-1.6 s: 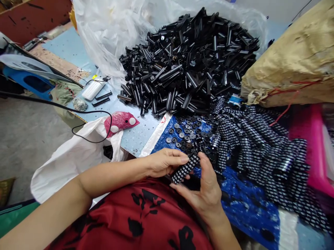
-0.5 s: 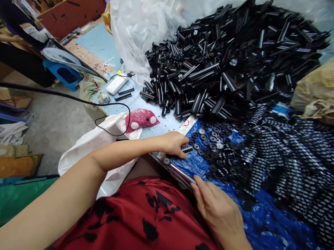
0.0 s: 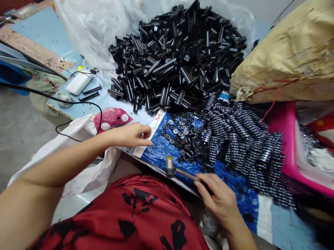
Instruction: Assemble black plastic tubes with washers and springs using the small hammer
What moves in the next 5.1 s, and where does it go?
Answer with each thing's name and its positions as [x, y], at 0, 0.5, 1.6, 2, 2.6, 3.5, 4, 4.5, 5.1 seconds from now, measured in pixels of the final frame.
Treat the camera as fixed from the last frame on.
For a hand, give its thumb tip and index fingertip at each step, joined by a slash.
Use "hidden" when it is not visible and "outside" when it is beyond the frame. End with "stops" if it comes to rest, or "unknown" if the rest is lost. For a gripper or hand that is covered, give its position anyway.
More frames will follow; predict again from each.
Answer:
small hammer: [190, 176] [226, 195] [224, 193] [232, 192] stops
black plastic tube piece: hidden hidden hidden hidden [178, 104] [190, 138] [193, 153] [191, 154] [179, 151]
black-and-white patterned sleeve: hidden hidden hidden hidden [228, 149] [215, 163] [198, 166] [189, 171] [185, 160]
left hand: [149, 145]/[143, 141] [176, 162]/[189, 147] [167, 144]/[170, 114] [193, 157]/[193, 126] [179, 95]/[175, 96] [206, 146]/[198, 146] [206, 161]/[200, 163] [204, 163]/[202, 146] [191, 152]/[181, 154]
right hand: [198, 184]/[197, 176] [234, 202]/[235, 195] [225, 195]/[233, 191] [231, 171]/[225, 159] [222, 152]/[218, 144] [239, 153]/[210, 147] [186, 171]/[224, 151] [178, 173]/[209, 149] [187, 162]/[178, 156]

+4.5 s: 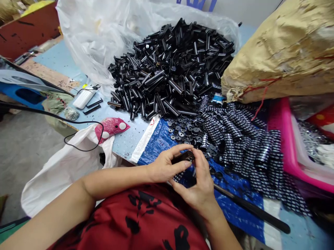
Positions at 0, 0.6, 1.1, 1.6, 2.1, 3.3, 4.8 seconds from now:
small hammer: [232, 198] [232, 198] [232, 198] [232, 198] [232, 198] [232, 198] [170, 172]
black plastic tube piece: [182, 157] [173, 155] [173, 154] [173, 156] [172, 157] [177, 162] [167, 149]
black-and-white patterned sleeve: [181, 174] [180, 164] [179, 164] [185, 160] [181, 164] [177, 168] hidden
left hand: [193, 165]/[193, 149] [183, 155]/[177, 158] [182, 156]/[176, 159] [181, 156]/[181, 160] [178, 161]/[178, 160] [183, 162]/[186, 160] [169, 159]/[165, 149]
right hand: [172, 177]/[197, 151] [180, 166]/[174, 160] [178, 167]/[175, 162] [179, 161]/[181, 169] [174, 166]/[174, 159] [173, 179]/[191, 164] [173, 177]/[171, 167]

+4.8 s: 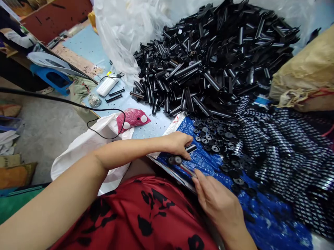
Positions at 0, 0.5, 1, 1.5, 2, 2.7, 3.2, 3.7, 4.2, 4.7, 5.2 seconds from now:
small hammer: [194, 175] [201, 173] [224, 185] [224, 185] [224, 185] [224, 185] [224, 185] [212, 179] [211, 168] [207, 178] [219, 190]
black plastic tube piece: hidden hidden [177, 103] [170, 119] [198, 147] [220, 166] [219, 169] [185, 142] [180, 142] [141, 145] hidden
black-and-white patterned sleeve: hidden hidden hidden [292, 172] [259, 191] [229, 173] [216, 178] hidden hidden hidden hidden
left hand: [191, 160]/[187, 148] [134, 155]/[136, 148] [178, 107]/[176, 109] [175, 118]/[170, 115] [209, 149]/[201, 147] [237, 182]/[224, 178] [237, 172]/[226, 174] [189, 148]/[188, 144] [184, 155]/[180, 146] [144, 151]/[140, 146] [193, 119]/[181, 120]
right hand: [196, 181]/[196, 169] [205, 177]/[209, 172] [282, 187]/[299, 183] [286, 188]/[297, 180] [298, 187]/[249, 167] [207, 186]/[262, 173] [196, 185]/[245, 174] [215, 186]/[221, 179] [211, 178]/[213, 166] [208, 187]/[210, 177] [276, 178]/[258, 165]

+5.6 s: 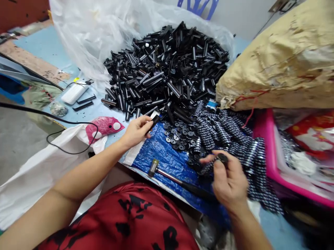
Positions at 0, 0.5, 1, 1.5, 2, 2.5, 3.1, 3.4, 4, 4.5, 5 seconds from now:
small hammer: [181, 183] [181, 183] [181, 183] [181, 183] [181, 183] [181, 183] [181, 183] [181, 183] [186, 170] [153, 175] [184, 178]
black plastic tube piece: [152, 124] [164, 151] [179, 160] [173, 159] [168, 161] [164, 162] [167, 172] [166, 170] [155, 152] [155, 150] hidden
black-and-white patterned sleeve: [214, 162] [189, 172] [188, 160] [183, 168] [178, 164] [179, 173] [170, 176] [168, 173] hidden hidden hidden
left hand: [153, 123]/[154, 124] [163, 148]/[160, 145] [191, 172]/[188, 167] [183, 162]/[185, 162] [178, 166]/[179, 166] [166, 152]/[173, 165] [176, 167]/[174, 167] [175, 166]/[172, 165] [156, 160]/[152, 151] [158, 159]/[154, 150] [109, 168]/[115, 159]
right hand: [213, 161]/[212, 150] [202, 157]/[184, 154] [197, 161]/[188, 148] [179, 180]/[193, 155] [178, 167]/[173, 156] [169, 184]/[189, 159] [163, 186]/[185, 170] [159, 184]/[183, 167] [187, 176]/[188, 168] [162, 179]/[162, 170] [192, 173]/[197, 166]

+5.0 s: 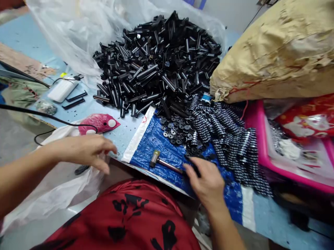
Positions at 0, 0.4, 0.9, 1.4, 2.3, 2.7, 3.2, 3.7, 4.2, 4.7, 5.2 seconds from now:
small hammer: [182, 172] [183, 174] [183, 174] [183, 174] [183, 174] [183, 174] [183, 174] [180, 172] [173, 156] [157, 170] [168, 166]
black plastic tube piece: hidden [162, 105] [150, 135] [150, 144] [177, 151] [176, 158] [173, 161] [160, 149] [151, 142] [153, 144] hidden
black-and-white patterned sleeve: hidden [218, 150] [218, 166] [188, 166] [195, 163] [186, 162] [176, 166] [158, 156] hidden hidden hidden
left hand: [105, 168]/[110, 158] [165, 109]/[163, 110] [153, 135]/[156, 135] [157, 144]/[154, 142] [192, 160]/[186, 153] [188, 171]/[179, 169] [184, 155]/[180, 162] [167, 151]/[165, 148] [155, 154]/[149, 146] [155, 151]/[151, 145] [129, 114]/[124, 118]
right hand: [188, 165]/[193, 159] [214, 156]/[224, 149] [224, 170]/[220, 156] [198, 155]/[186, 155] [214, 154]/[195, 152] [169, 176]/[200, 152] [163, 176]/[195, 159] [172, 175]/[181, 160] [175, 163]/[176, 155] [162, 176]/[159, 166] [168, 169]/[172, 161]

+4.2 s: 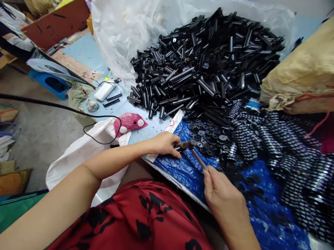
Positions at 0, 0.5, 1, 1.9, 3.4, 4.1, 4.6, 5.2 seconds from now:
small hammer: [205, 166] [181, 177] [195, 176] [212, 183] stops
black plastic tube piece: hidden hidden [160, 112] [172, 112] [211, 166] [190, 163] [194, 152] [202, 161]
black-and-white patterned sleeve: hidden hidden hidden [238, 158] [201, 169] [213, 170] [227, 179] [210, 169]
left hand: [182, 159]/[176, 150] [181, 156]/[178, 149] [161, 114]/[154, 118] [176, 114]/[173, 117] [205, 166]/[206, 161] [197, 168]/[190, 171] [203, 156]/[197, 161] [217, 174]/[205, 173]
right hand: [206, 175]/[209, 167] [188, 185]/[186, 174] [196, 180]/[202, 172] [239, 170]/[246, 158] [197, 164]/[201, 163] [219, 168]/[213, 163] [251, 166]/[224, 157] [193, 182]/[234, 163]

